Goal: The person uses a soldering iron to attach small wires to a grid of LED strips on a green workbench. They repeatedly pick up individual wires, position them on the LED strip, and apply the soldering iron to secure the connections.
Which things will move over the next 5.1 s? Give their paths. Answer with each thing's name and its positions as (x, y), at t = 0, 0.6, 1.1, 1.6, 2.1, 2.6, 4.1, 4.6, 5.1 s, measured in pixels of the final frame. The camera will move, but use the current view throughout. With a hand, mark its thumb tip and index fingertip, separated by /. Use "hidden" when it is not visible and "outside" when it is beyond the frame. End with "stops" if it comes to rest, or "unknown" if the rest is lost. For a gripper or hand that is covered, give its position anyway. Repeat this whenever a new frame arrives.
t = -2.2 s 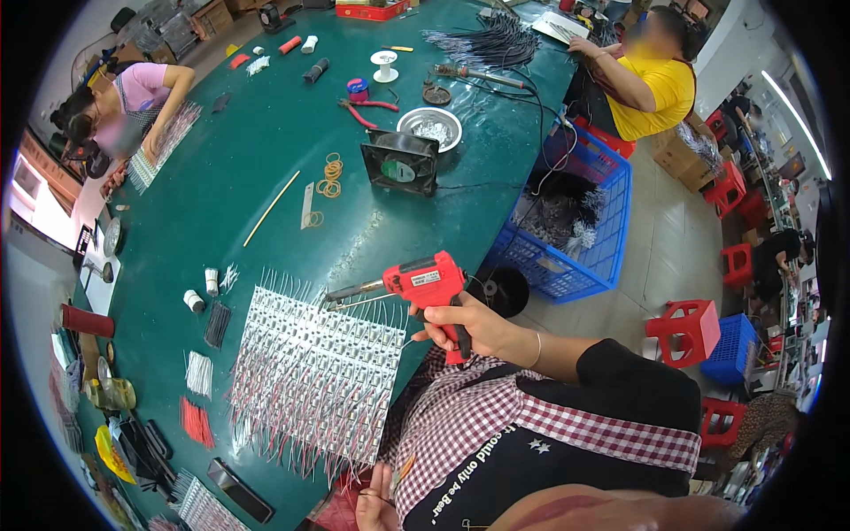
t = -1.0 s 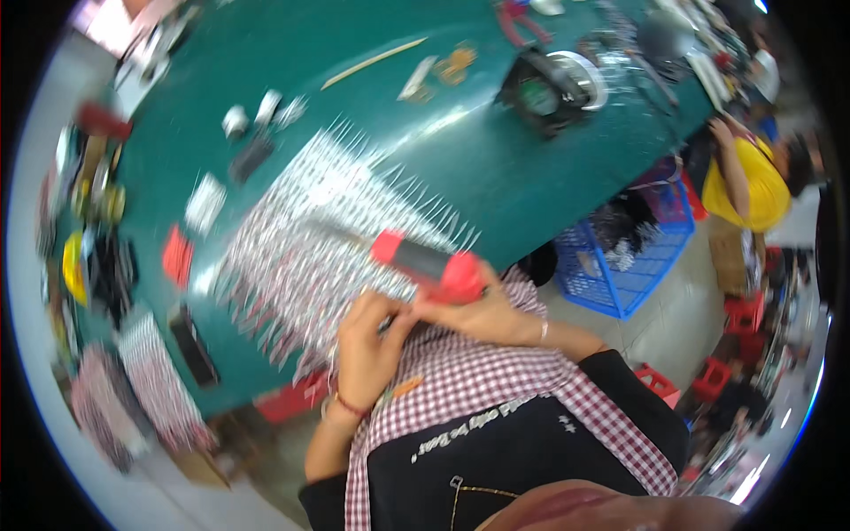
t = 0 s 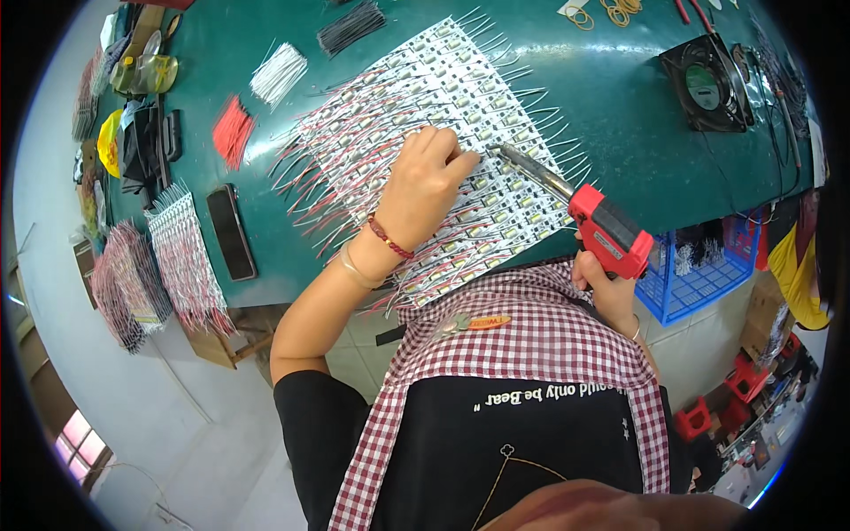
red soldering gun: (606, 231) (606, 241) (613, 243) (605, 256) (601, 259) (610, 261) (614, 259) (610, 268) (612, 274)
left hand: (455, 170)/(473, 159) (459, 171)/(476, 160) (460, 175)/(475, 163) (466, 186)/(485, 173) (467, 185)/(487, 174) (471, 186)/(488, 174) (473, 191)/(489, 174) (479, 203)/(496, 187) (478, 201)/(497, 189)
right hand: (579, 255)/(577, 251) (569, 268)/(575, 256) (580, 266)/(581, 258) (573, 281)/(573, 272) (569, 285)/(572, 269) (576, 285)/(576, 271) (579, 278)/(578, 281) (578, 290)/(580, 282) (575, 295)/(579, 284)

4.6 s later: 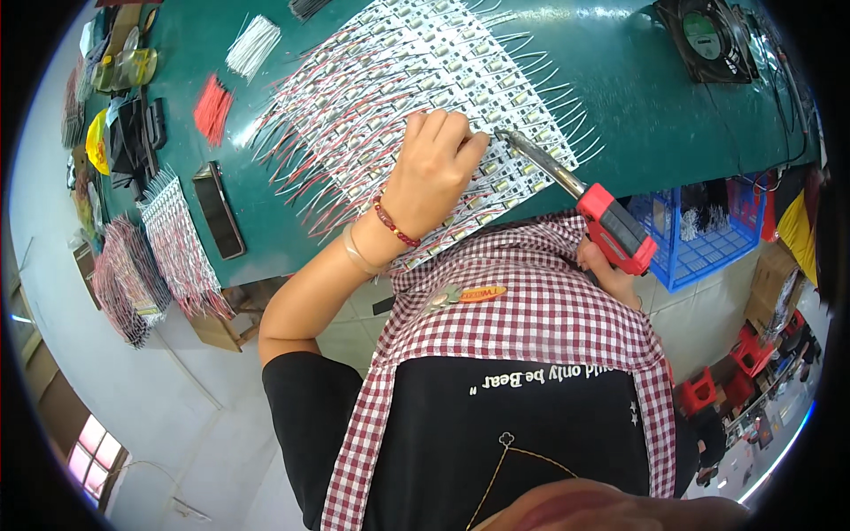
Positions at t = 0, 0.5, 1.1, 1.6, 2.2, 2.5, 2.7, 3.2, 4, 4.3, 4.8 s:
red soldering gun: (612, 227) (614, 233) (606, 236) (620, 233) (623, 250) (612, 250) (621, 249) (623, 250) (628, 244) (640, 247) (627, 255)
left hand: (467, 156)/(484, 139) (466, 155)/(485, 140) (466, 157)/(488, 141) (466, 154)/(486, 138) (478, 174)/(497, 159) (480, 172)/(497, 158) (479, 172)/(497, 157) (481, 172)/(498, 158) (482, 171)/(500, 157) (481, 178)/(499, 163) (491, 185)/(507, 170)
right hand: (579, 250)/(581, 241) (576, 256)/(580, 244) (573, 253)/(579, 241) (583, 253)/(583, 253) (586, 268)/(587, 261) (580, 267)/(586, 258) (581, 270)/(587, 260) (583, 269)/(586, 262) (596, 267)/(598, 246) (606, 269)/(608, 244) (596, 278)/(597, 266)

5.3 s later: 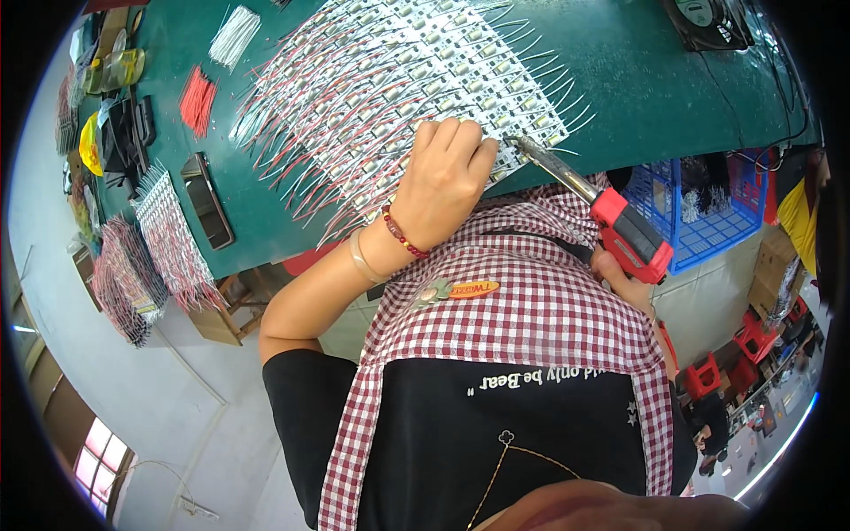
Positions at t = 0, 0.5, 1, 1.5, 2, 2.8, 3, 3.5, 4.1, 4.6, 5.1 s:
red soldering gun: (628, 235) (635, 231) (634, 233) (632, 246) (631, 251) (647, 236) (662, 203) (694, 125) (693, 103) (709, 118) (712, 121)
left hand: (478, 161)/(495, 146) (478, 160)/(494, 146) (474, 160)/(491, 148) (487, 172)/(504, 161) (490, 173)/(505, 163) (485, 173)/(499, 162) (436, 185)/(454, 168) (312, 9)/(298, 16) (232, 33)/(219, 20) (238, 22)/(239, 15) (226, 18)/(230, 17)
right hand: (596, 259)/(597, 249) (599, 255)/(600, 250) (600, 258)/(599, 252) (597, 268)/(599, 259) (595, 274)/(598, 261) (617, 256)/(614, 239) (635, 225)/(627, 195) (679, 147)/(650, 120) (676, 120)/(650, 95) (690, 136)/(665, 106) (689, 140)/(663, 107)

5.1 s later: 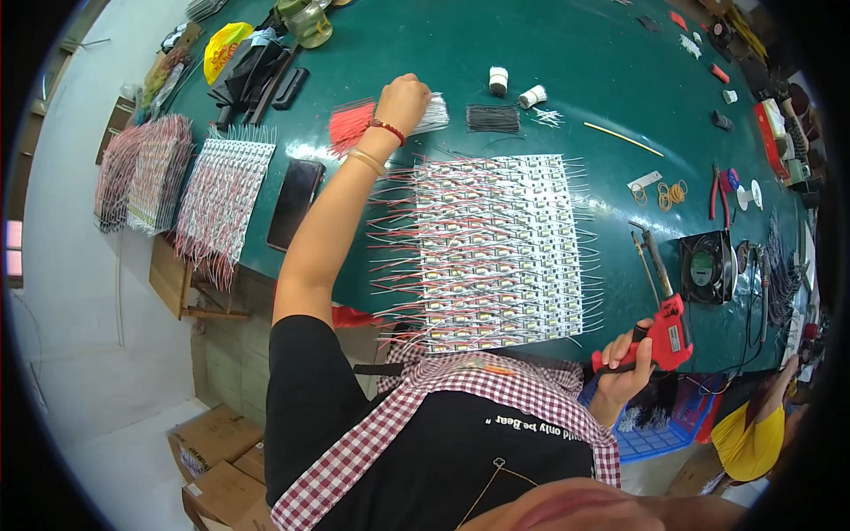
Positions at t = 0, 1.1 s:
red soldering gun: (668, 331) (688, 323)
left hand: (424, 93)/(424, 94) (444, 126)/(450, 123)
right hand: (651, 339)/(643, 319) (670, 331)/(663, 310)

